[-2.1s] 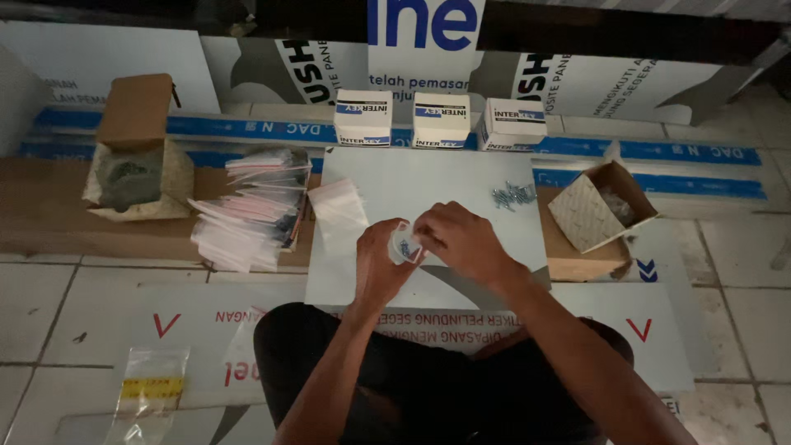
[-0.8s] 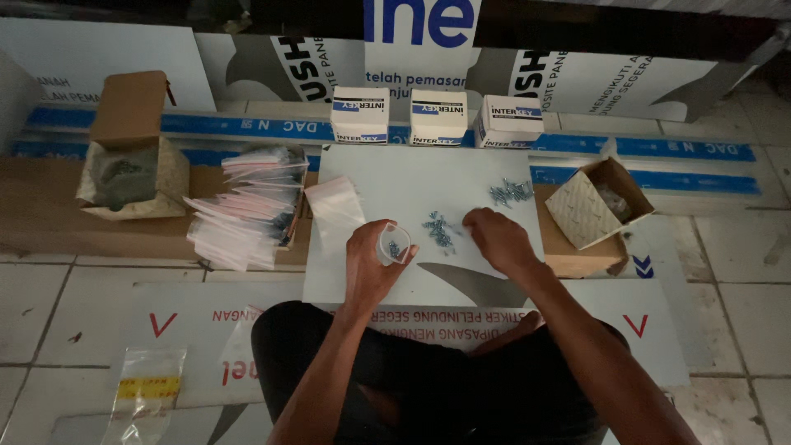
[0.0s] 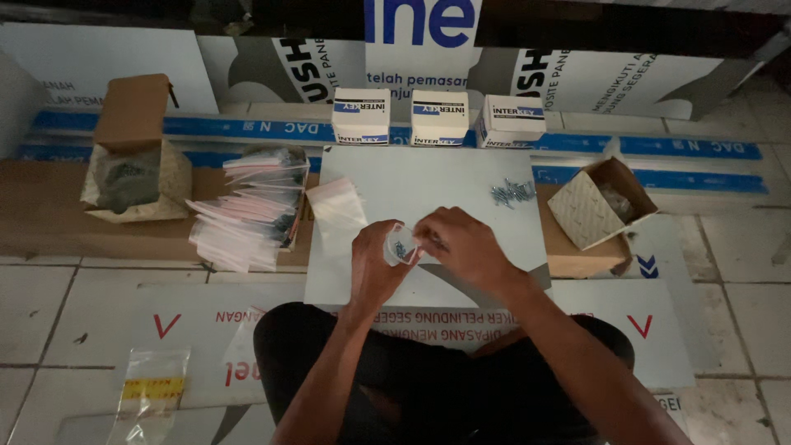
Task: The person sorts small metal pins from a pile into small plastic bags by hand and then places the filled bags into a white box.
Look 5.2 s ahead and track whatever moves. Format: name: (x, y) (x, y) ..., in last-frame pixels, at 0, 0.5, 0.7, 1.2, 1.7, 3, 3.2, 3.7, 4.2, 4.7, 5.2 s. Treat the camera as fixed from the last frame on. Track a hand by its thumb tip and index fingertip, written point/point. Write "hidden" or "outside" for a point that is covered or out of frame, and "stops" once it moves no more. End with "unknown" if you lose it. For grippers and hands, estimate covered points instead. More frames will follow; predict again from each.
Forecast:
right hand: (416, 240)/(420, 233) (460, 230)/(456, 222) (461, 230)/(461, 226) (443, 222)/(447, 215) (472, 214)/(464, 210) (458, 245)/(457, 236) (456, 243)/(455, 239) (450, 223)/(449, 219) (462, 225)/(456, 222) (468, 236)/(466, 237) (445, 218)/(442, 211)

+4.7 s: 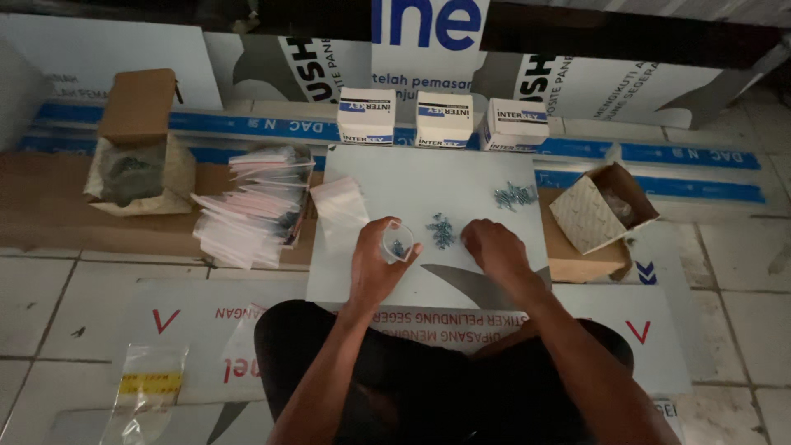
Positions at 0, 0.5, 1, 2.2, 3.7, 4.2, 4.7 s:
small clear zip bag: (397, 242) (398, 243) (397, 244) (397, 245) (386, 230) (390, 242) (404, 241)
left hand: (420, 246)/(396, 224) (420, 246)/(397, 221) (420, 247)/(397, 222) (422, 249)/(398, 225) (416, 237)/(392, 204) (411, 241)/(392, 219) (425, 245)/(407, 220)
right hand: (471, 239)/(468, 239) (448, 220)/(445, 213) (461, 237)/(461, 235) (457, 247)/(457, 239) (473, 219)/(466, 208) (460, 242)/(462, 241) (420, 234)/(422, 223)

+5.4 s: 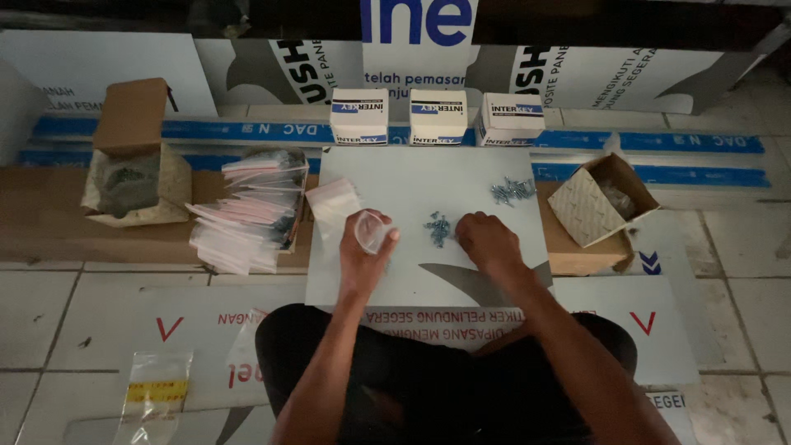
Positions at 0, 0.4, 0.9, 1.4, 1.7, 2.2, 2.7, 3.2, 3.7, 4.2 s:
small clear zip bag: (372, 232) (399, 239) (363, 240) (368, 238) (358, 226) (356, 229) (357, 232) (394, 237) (391, 235) (397, 241)
left hand: (402, 228)/(382, 215) (425, 245)/(404, 216) (349, 221)/(361, 205) (349, 217)/(371, 206) (374, 216)/(378, 203) (372, 214)/(370, 204) (359, 217)/(369, 208) (418, 241)/(400, 215) (406, 241)/(394, 223) (421, 241)/(401, 229)
right hand: (459, 233)/(462, 231) (411, 232)/(408, 223) (450, 244)/(444, 231) (456, 230)/(455, 228) (462, 235)/(461, 231) (459, 244)/(457, 239) (455, 220)/(454, 216) (409, 231)/(407, 223) (464, 237)/(460, 231) (480, 232)/(481, 226)

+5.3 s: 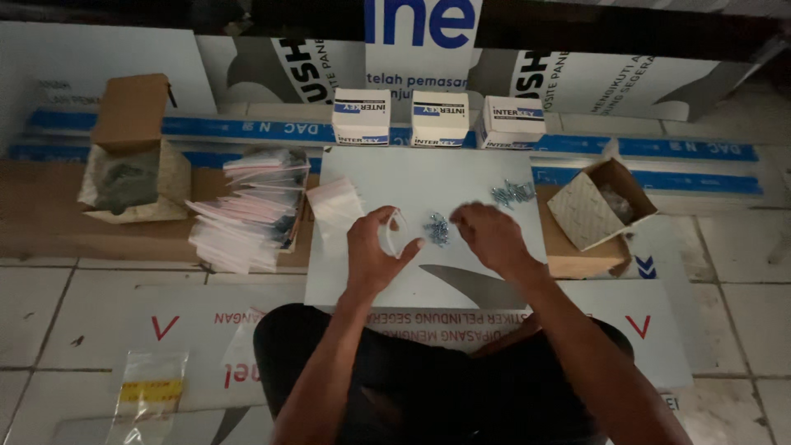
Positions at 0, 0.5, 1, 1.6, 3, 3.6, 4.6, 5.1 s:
right hand: (459, 222)/(457, 219) (448, 244)/(442, 242) (417, 223)/(410, 215) (441, 229)/(435, 215) (420, 210)/(417, 204) (436, 187)/(429, 181) (398, 218)/(396, 206) (461, 228)/(446, 216)

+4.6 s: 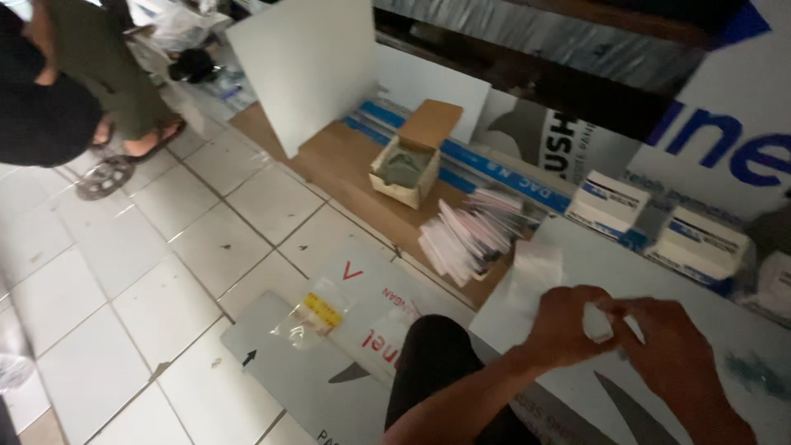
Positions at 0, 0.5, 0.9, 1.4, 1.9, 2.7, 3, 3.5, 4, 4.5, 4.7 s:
small clear zip bag: (597, 323) (599, 324) (606, 326) (603, 322) (611, 327) (603, 314) (610, 326) stops
left hand: (621, 334)/(616, 299) (622, 337)/(615, 301) (628, 344)/(621, 306) (627, 339)/(616, 303) (633, 342)/(627, 307) (625, 330)/(614, 296) (630, 342)/(622, 307) (630, 340)/(620, 306) (630, 339)/(621, 306) (631, 346)/(628, 310) (630, 342)/(626, 309)
right hand: (609, 315)/(608, 303) (654, 368)/(640, 345) (663, 371)/(647, 362) (651, 364)/(653, 366) (629, 327)/(615, 316) (670, 367)/(666, 358) (684, 355)/(679, 350) (696, 340)/(688, 331) (684, 383)/(682, 381) (647, 329)/(646, 319) (686, 338)/(683, 328)

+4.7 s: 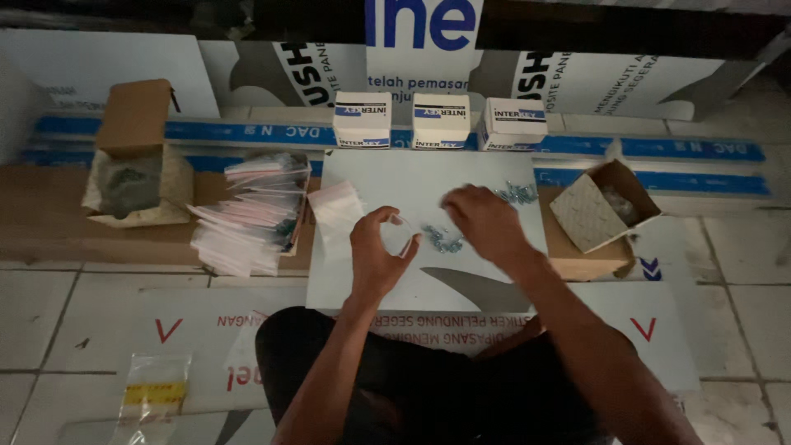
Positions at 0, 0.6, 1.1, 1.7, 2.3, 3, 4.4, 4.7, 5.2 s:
right hand: (448, 208)/(445, 200) (477, 245)/(482, 237) (404, 226)/(401, 219) (463, 233)/(459, 229) (414, 223)/(408, 215) (452, 228)/(455, 230) (441, 215)/(440, 211) (411, 227)/(407, 215) (462, 250)/(458, 240)

